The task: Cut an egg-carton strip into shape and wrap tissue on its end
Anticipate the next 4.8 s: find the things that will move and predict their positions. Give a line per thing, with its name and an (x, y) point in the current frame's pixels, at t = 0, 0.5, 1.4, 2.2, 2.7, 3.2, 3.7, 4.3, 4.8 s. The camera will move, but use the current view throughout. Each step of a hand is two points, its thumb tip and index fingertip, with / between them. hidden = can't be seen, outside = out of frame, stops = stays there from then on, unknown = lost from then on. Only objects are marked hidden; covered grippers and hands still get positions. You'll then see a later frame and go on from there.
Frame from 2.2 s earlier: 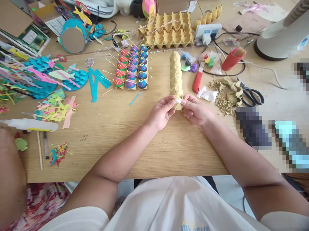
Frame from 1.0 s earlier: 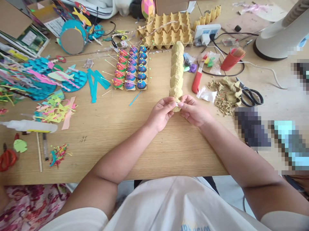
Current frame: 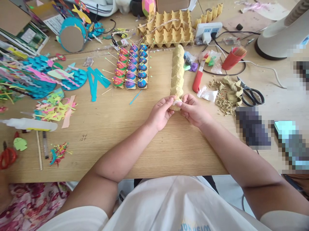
yellow egg-carton strip: (178, 76) (174, 72) (178, 74) (176, 80) (175, 78) (176, 74) (176, 71) (180, 75) (181, 70)
left hand: (175, 96)/(174, 97) (175, 98)/(172, 97) (178, 100)/(172, 98) (178, 101)/(173, 97) (175, 99)/(173, 95) (176, 98)/(172, 94) (176, 97)/(169, 97) (174, 95)/(169, 95) (179, 101)/(164, 98)
right hand: (176, 102)/(185, 102) (176, 104)/(184, 102) (175, 103)/(184, 102) (176, 102)/(186, 102) (180, 101)/(185, 101) (181, 100)/(186, 99) (181, 100)/(186, 99) (181, 100)/(181, 95) (179, 102)/(180, 96)

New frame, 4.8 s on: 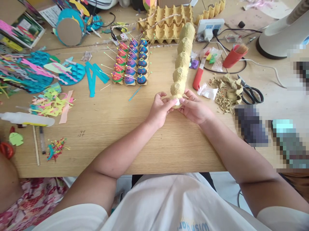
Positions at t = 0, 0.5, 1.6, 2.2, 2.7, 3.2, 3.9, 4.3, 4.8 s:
yellow egg-carton strip: (182, 65) (184, 65) (184, 63) (183, 65) (182, 64) (182, 67) (177, 77) stops
left hand: (180, 97)/(165, 95) (176, 92)/(168, 94) (177, 96)/(166, 93) (173, 92)/(168, 93) (174, 96)/(167, 94) (175, 95)/(168, 92) (179, 96)/(168, 92) (177, 95)/(168, 93) (175, 93)/(167, 93)

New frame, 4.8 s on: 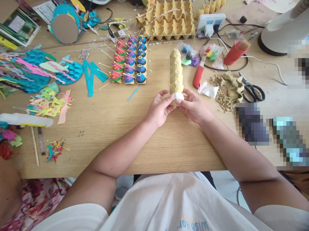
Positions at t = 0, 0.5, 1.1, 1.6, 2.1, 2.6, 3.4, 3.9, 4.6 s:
right hand: (175, 101)/(176, 90) (180, 96)/(179, 90) (178, 98)/(179, 90) (176, 98)/(178, 90) (177, 99)/(178, 90) (179, 96)/(179, 89) (177, 99)/(178, 90) stops

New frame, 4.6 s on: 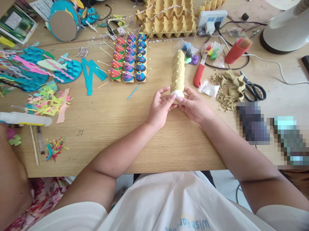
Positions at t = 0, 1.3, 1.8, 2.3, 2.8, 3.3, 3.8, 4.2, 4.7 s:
yellow egg-carton strip: (178, 76) (179, 69) (181, 66) (181, 66) (181, 67) (182, 63) (183, 63) (181, 67) (182, 68)
white tissue wad: (178, 94) (179, 96) (179, 96) (179, 97) (178, 96) (181, 99) stops
left hand: (176, 92)/(168, 87) (174, 90)/(172, 85) (174, 90)/(171, 84) (174, 91)/(171, 84) (173, 90)/(171, 84) stops
right hand: (177, 97)/(177, 89) (182, 97)/(179, 84) (182, 98)/(180, 84) (183, 95)/(180, 85) stops

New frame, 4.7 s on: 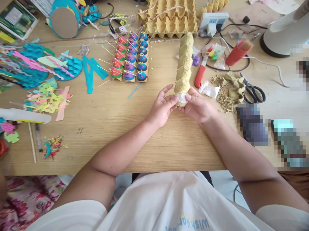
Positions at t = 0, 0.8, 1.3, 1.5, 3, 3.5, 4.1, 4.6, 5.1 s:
yellow egg-carton strip: (184, 69) (183, 73) (182, 77) (181, 77) (175, 79) (173, 76) (171, 72) (173, 78) (173, 77)
white tissue wad: (182, 98) (181, 97) (180, 97) (180, 96) (177, 97) hidden hidden (177, 94) (176, 94)
thin blue sculpting tool: (133, 91) (133, 91) (133, 91) (133, 91) (133, 91) (133, 91) (163, 91) (200, 90) (194, 93)
left hand: (180, 93)/(172, 82) (182, 97)/(173, 84) (183, 98)/(171, 83) (182, 98)/(172, 83) (171, 93)/(174, 90) unknown
right hand: (185, 94)/(181, 88) (185, 94)/(183, 89) (184, 93)/(182, 91) (185, 92)/(183, 91) (184, 90)/(185, 91) (142, 94)/(144, 100) (132, 90)/(127, 90) (200, 83)/(199, 90) (190, 94)/(188, 96)

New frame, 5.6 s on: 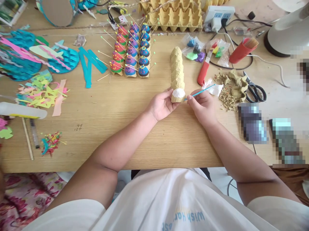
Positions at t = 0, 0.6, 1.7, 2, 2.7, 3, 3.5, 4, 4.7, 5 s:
thin blue sculpting tool: (200, 92) (201, 97) (198, 96) (198, 96) (198, 95) (198, 96) (203, 99) (199, 100) stops
right hand: (186, 96)/(189, 99) (186, 100)/(190, 101) (187, 99)/(191, 98) (186, 98)/(191, 98) (186, 99)/(191, 98) (185, 99)/(191, 97) (190, 100)/(196, 100) (187, 101)/(190, 103) (184, 102)/(190, 101) (183, 101)/(188, 102)

